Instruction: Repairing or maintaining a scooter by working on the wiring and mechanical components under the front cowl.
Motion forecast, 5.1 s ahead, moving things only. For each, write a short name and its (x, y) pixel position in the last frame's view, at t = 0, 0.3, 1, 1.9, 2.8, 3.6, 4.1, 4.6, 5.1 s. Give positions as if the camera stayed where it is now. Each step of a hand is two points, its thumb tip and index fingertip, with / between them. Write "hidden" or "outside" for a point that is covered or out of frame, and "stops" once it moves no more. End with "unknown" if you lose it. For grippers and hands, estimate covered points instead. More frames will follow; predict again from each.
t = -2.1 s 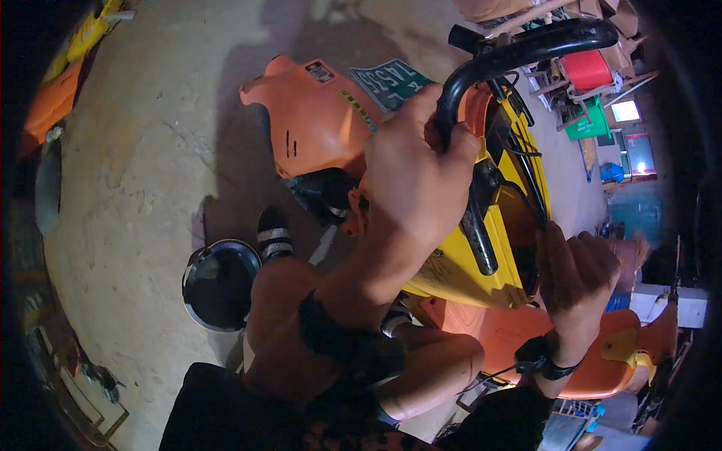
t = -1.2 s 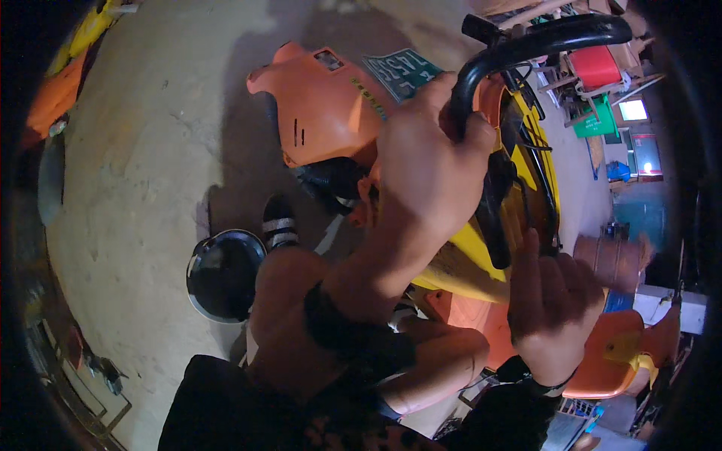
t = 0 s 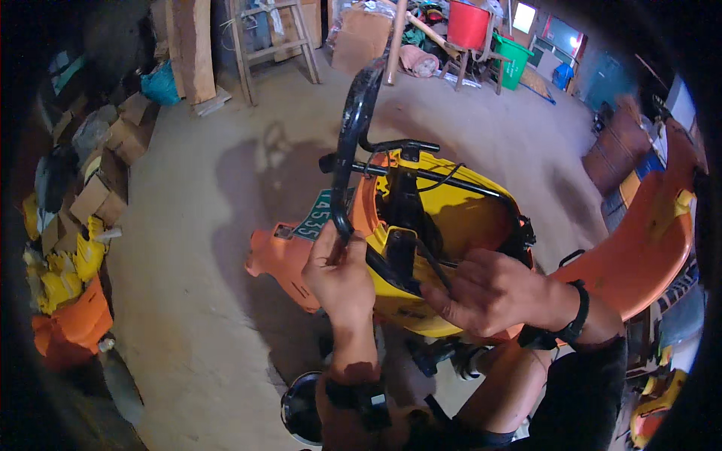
dark metal ring wrench: (439, 272) (443, 270) (458, 239) (452, 243) (437, 242) (406, 194) (453, 232) (449, 248) (437, 255)
left hand: (358, 233)/(343, 213) (356, 233)/(344, 214) (348, 232)/(337, 218) (357, 232)/(349, 213) (361, 231)/(346, 217) (374, 237)/(355, 210) stops
right hand: (456, 300)/(438, 286) (480, 284)/(458, 269) (498, 260)/(479, 242) (488, 273)/(466, 247) (440, 248)/(452, 246) (423, 194)/(438, 172) (493, 247)/(490, 237) (486, 272)/(468, 244) (466, 295)/(456, 263)

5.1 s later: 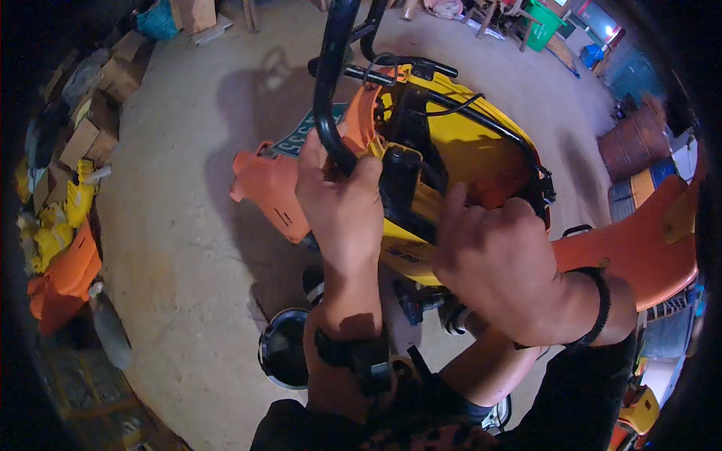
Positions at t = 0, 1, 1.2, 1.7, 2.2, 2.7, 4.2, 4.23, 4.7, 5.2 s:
dark metal ring wrench: (442, 186) (414, 89) (425, 134) (430, 133) (433, 133) (430, 122) (433, 109) (434, 109) (435, 112) (436, 116)
right hand: (472, 243)/(465, 200) (424, 74)/(458, 116) (424, 110)/(459, 132) (430, 113)/(454, 132) (433, 114)/(448, 124) (448, 99)/(448, 93) (452, 69)/(449, 60) (452, 69)/(449, 60) (447, 77)/(448, 74) (448, 86)/(454, 90)

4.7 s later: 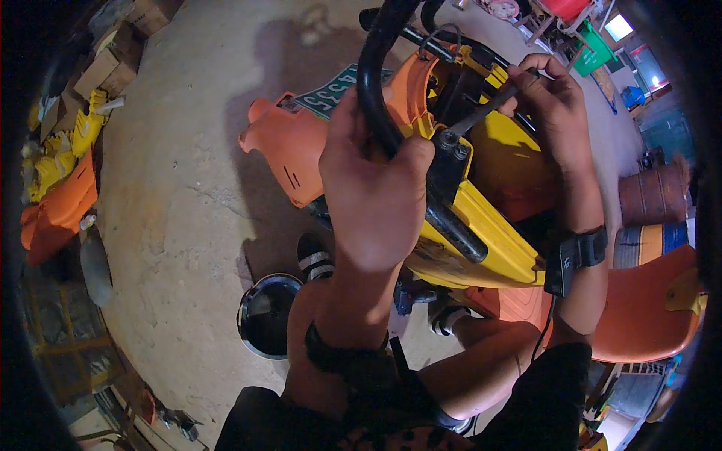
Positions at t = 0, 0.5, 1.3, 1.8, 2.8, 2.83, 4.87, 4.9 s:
dark metal ring wrench: (491, 106) (491, 110) (497, 129) (497, 125) (477, 100) (477, 101) (499, 121) (499, 122)
right hand: (515, 72)/(514, 70) (514, 82)/(517, 89) (522, 114)/(539, 121) (530, 98)/(516, 90) (507, 65)/(492, 56) (506, 66)/(492, 52) (524, 103)/(513, 93) (523, 103)/(512, 93)

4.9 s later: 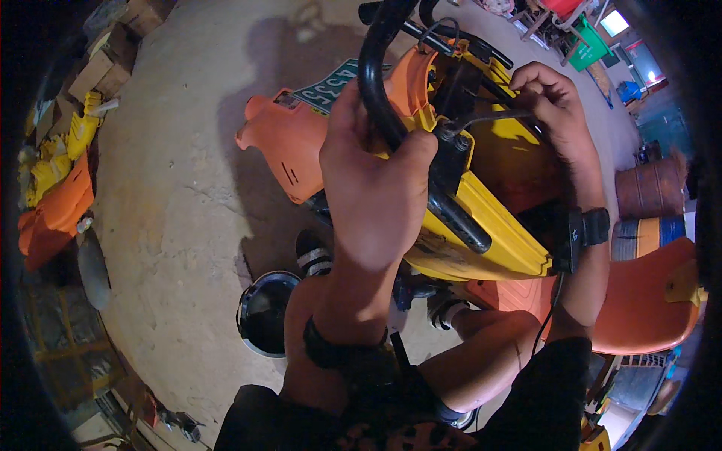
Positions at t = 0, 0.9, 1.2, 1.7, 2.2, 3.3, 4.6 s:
dark metal ring wrench: (499, 115) (486, 103) (474, 94) (447, 97) (467, 72) (491, 114) (475, 86)
right hand: (522, 97)/(511, 87) (502, 74)/(500, 54) (502, 59)/(492, 34) (449, 52)/(441, 23) (497, 32)/(492, 8) (519, 87)/(521, 82) (497, 36)/(481, 14)

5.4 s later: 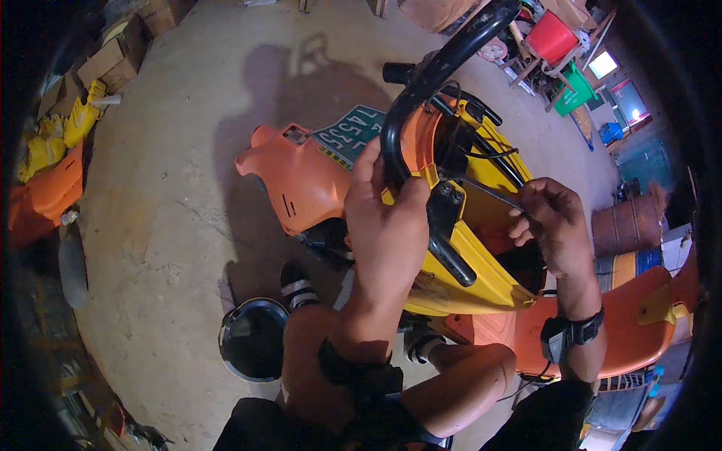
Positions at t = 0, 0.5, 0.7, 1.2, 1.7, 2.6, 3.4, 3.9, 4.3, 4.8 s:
dark metal ring wrench: (494, 194) (498, 206) (496, 209) (494, 200) (482, 165) (459, 179) (488, 174) (488, 179) (476, 165) (458, 146)
right hand: (528, 190)/(523, 194) (535, 221)/(525, 221) (533, 225)/(524, 222) (521, 210)/(517, 214) (506, 152)/(506, 149) (454, 125)/(450, 96) (529, 159)/(537, 146) (515, 172)/(526, 162) (500, 147)/(508, 135) (458, 103)/(469, 100)

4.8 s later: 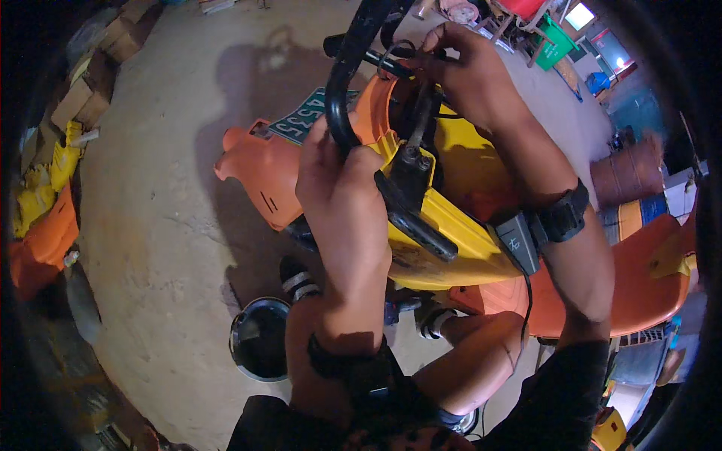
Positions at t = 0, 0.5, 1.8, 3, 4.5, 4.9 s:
dark metal ring wrench: (424, 109) (412, 110) (440, 86) (432, 97) (441, 112) (436, 113)
left hand: (367, 148)/(346, 112) (367, 148)/(352, 113) (312, 156)/(312, 122) (328, 231)/(290, 169) (322, 196)/(324, 146) (319, 198)/(326, 151)
right hand: (416, 64)/(427, 58) (403, 42)/(400, 35) (448, 46)/(446, 13) (463, 68)/(461, 45) (481, 78)/(470, 65) (467, 90)/(455, 77)

